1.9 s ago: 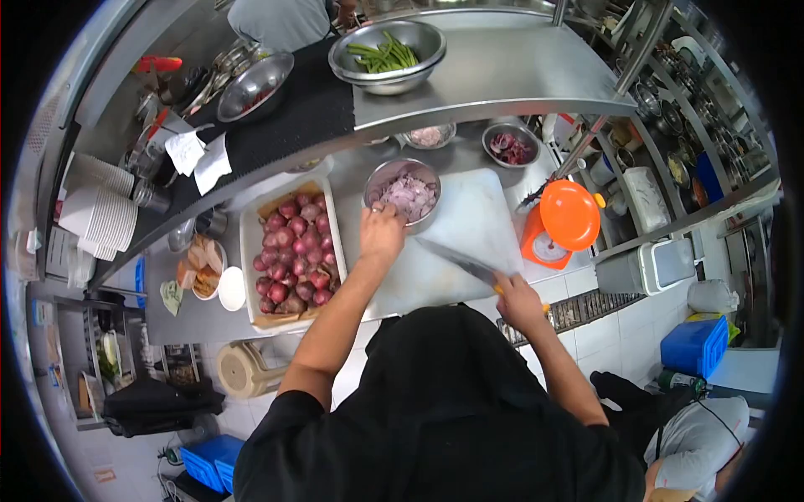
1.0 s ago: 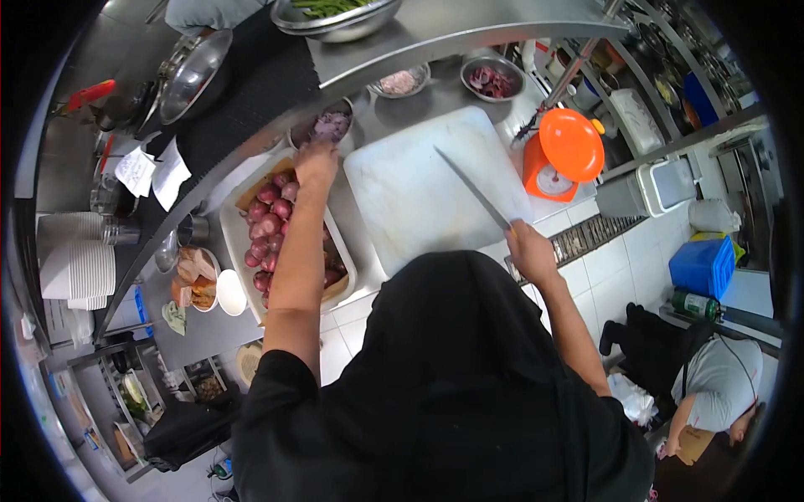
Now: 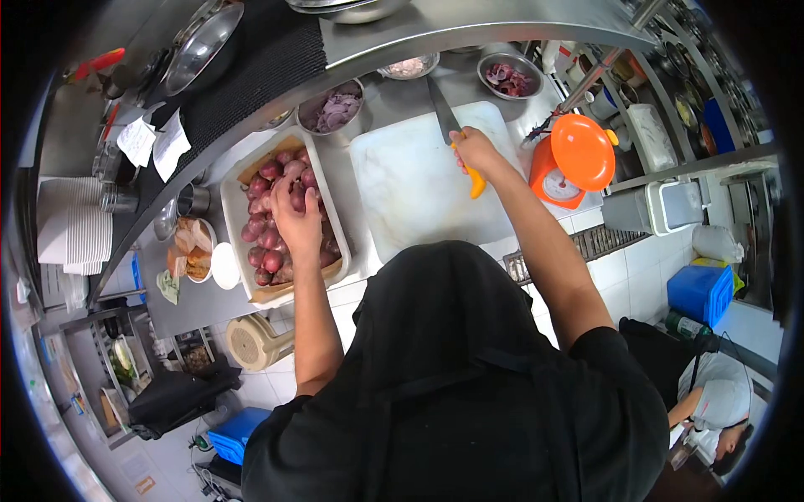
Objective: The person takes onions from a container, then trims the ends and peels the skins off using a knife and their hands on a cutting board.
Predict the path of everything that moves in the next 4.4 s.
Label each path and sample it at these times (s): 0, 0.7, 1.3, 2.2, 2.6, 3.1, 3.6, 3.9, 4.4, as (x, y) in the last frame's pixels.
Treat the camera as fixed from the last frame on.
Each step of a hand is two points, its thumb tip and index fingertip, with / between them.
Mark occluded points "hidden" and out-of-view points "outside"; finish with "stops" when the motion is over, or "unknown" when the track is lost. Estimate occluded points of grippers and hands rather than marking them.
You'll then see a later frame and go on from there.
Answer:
chef's knife with yellow handle: (451, 132) (481, 169) (480, 168) (463, 201) (456, 195) (432, 176) stops
small red onion: hidden hidden (303, 189) (432, 186) (432, 186) (431, 187) (430, 188) (421, 190) (422, 192)
left hand: (310, 192)/(294, 174) (241, 250)/(232, 244) (316, 191)/(295, 181) (438, 196)/(430, 179) (438, 195)/(429, 183) (436, 196)/(427, 179) (437, 198)/(424, 178) (430, 198)/(416, 179) (434, 201)/(418, 181)
right hand: (450, 133)/(452, 144) (493, 194)/(501, 193) (490, 197)/(499, 193) (483, 229)/(493, 225) (475, 224)/(483, 219) (454, 205)/(459, 203) stops

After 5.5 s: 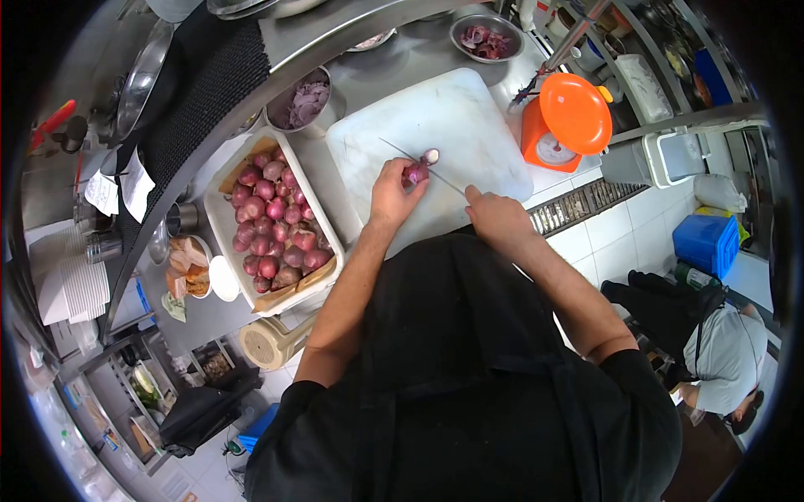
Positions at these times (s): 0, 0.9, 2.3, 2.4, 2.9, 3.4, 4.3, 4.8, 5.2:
chef's knife with yellow handle: (441, 178) (409, 157) (412, 153) (411, 153) (411, 153) (414, 151) (412, 157) (418, 149) (418, 152)
small red onion: (415, 173) (416, 176) (414, 188) stops
left hand: (426, 183)/(414, 168) (427, 184)/(413, 166) (420, 203)/(418, 167) (421, 204)/(420, 168) (419, 205)/(422, 170) (419, 206)/(427, 169) (424, 205)/(432, 176) (423, 203)/(424, 165) (424, 207)/(432, 171)
right hand: (472, 211)/(478, 202) (435, 187)/(441, 175) (429, 203)/(437, 172) (428, 206)/(435, 172) (428, 205)/(437, 166) (427, 203)/(436, 169) (430, 199)/(436, 191) (431, 207)/(451, 180) (431, 207)/(450, 176)

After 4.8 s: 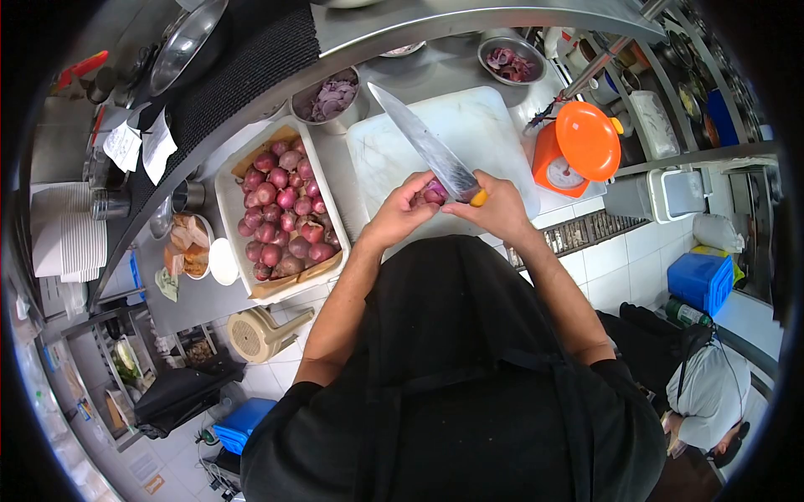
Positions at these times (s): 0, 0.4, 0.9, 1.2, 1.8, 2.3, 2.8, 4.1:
left hand: (436, 208)/(442, 172) (438, 212)/(449, 179) (438, 211)/(450, 184) (439, 208)/(451, 177) (442, 211)/(451, 181) (432, 200)/(446, 187) (422, 182)/(438, 178) (414, 177)/(425, 179)
right hand: (445, 212)/(466, 190) (445, 212)/(465, 185) (447, 207)/(463, 194) (452, 205)/(467, 197) (449, 216)/(475, 192) (455, 201)/(471, 201) (458, 203)/(466, 198) (453, 200)/(484, 185)

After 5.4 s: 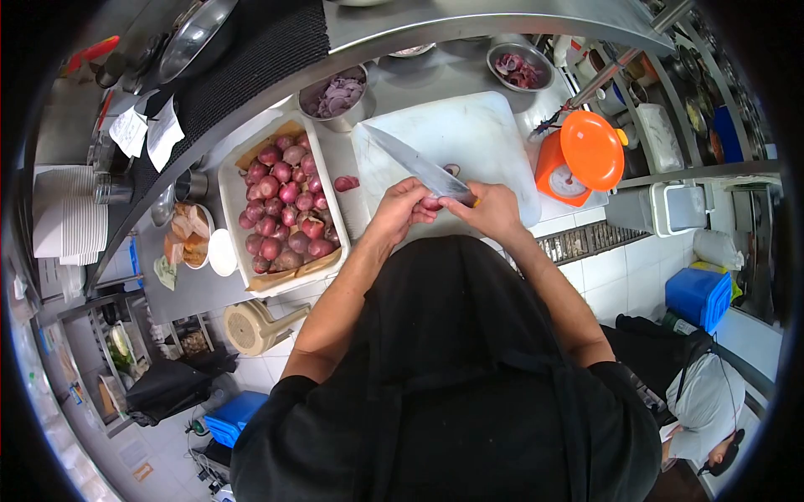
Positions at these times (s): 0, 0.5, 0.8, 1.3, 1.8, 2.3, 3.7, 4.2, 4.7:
chef's knife with yellow handle: (433, 174) (442, 165) (431, 170) (426, 181) (449, 167) (466, 154) (484, 218) (505, 207) (538, 167)
small red onion: (430, 201) (430, 195) (430, 201) (420, 199) (415, 190) (413, 182) stops
bunch of red onion peels: hidden hidden hidden hidden (441, 195) (441, 195) (456, 189) (472, 165) (528, 62)
left hand: (427, 186)/(432, 190) (426, 179)/(429, 187) (428, 184)/(428, 191) (415, 180)/(425, 189) (410, 180)/(417, 184) (379, 181)/(370, 158) (462, 202)/(443, 170) (476, 175)/(469, 155) (526, 69)/(526, 58)
right hand: (443, 206)/(458, 197) (446, 216)/(472, 195) (441, 209)/(467, 192) (442, 217)/(453, 204) (457, 204)/(476, 200) (472, 181)/(490, 186) (500, 239)/(507, 238) (519, 230)/(525, 230) (536, 185)/(541, 193)

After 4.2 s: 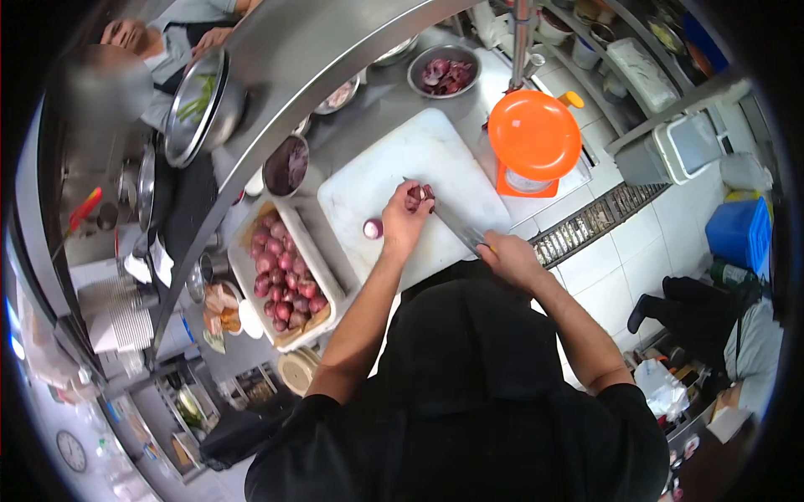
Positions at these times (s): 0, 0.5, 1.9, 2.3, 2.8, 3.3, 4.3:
chef's knife with yellow handle: (461, 228) (478, 178) (469, 217) (430, 218) (385, 222) (424, 205) (422, 201)
small red onion: (373, 228) (373, 228) (375, 228) (385, 216) (391, 211) (356, 199) (362, 196)
bunch of red onion peels: (418, 197) (444, 63) hidden hidden hidden hidden hidden
left hand: (429, 203)/(418, 185) (448, 70)/(445, 58) (386, 238)/(370, 216) (384, 235)/(373, 206) (386, 233)/(373, 208) (343, 222)/(326, 203) (303, 253)/(287, 238)
right hand: (481, 248)/(491, 245) (480, 199)/(491, 203) (491, 257)/(501, 244) (452, 252)/(462, 238) (409, 257)/(419, 242) (441, 239)/(453, 231) (440, 235)/(452, 224)

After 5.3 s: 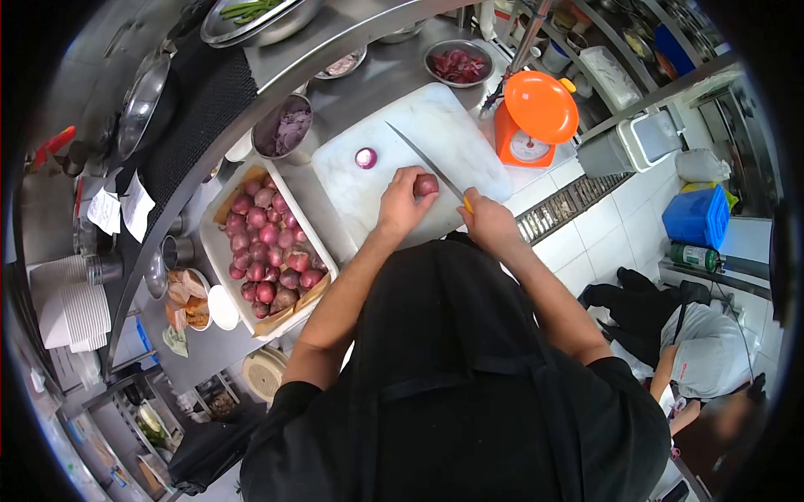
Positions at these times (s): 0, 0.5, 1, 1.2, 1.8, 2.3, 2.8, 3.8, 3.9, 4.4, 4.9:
chef's knife with yellow handle: (441, 176) (450, 189) (432, 170) (422, 163) (424, 165) (435, 159) (438, 185) (421, 167) (420, 167) (428, 166) (434, 175)
right hand: (462, 211)/(473, 203) (473, 227)/(484, 218) (453, 205)/(462, 197) (444, 199)/(450, 184) (446, 201)/(453, 189) (455, 195)/(463, 184) (464, 221)/(472, 210) (444, 201)/(449, 189) (445, 202)/(449, 191) (446, 201)/(453, 185) (449, 206)/(460, 202)

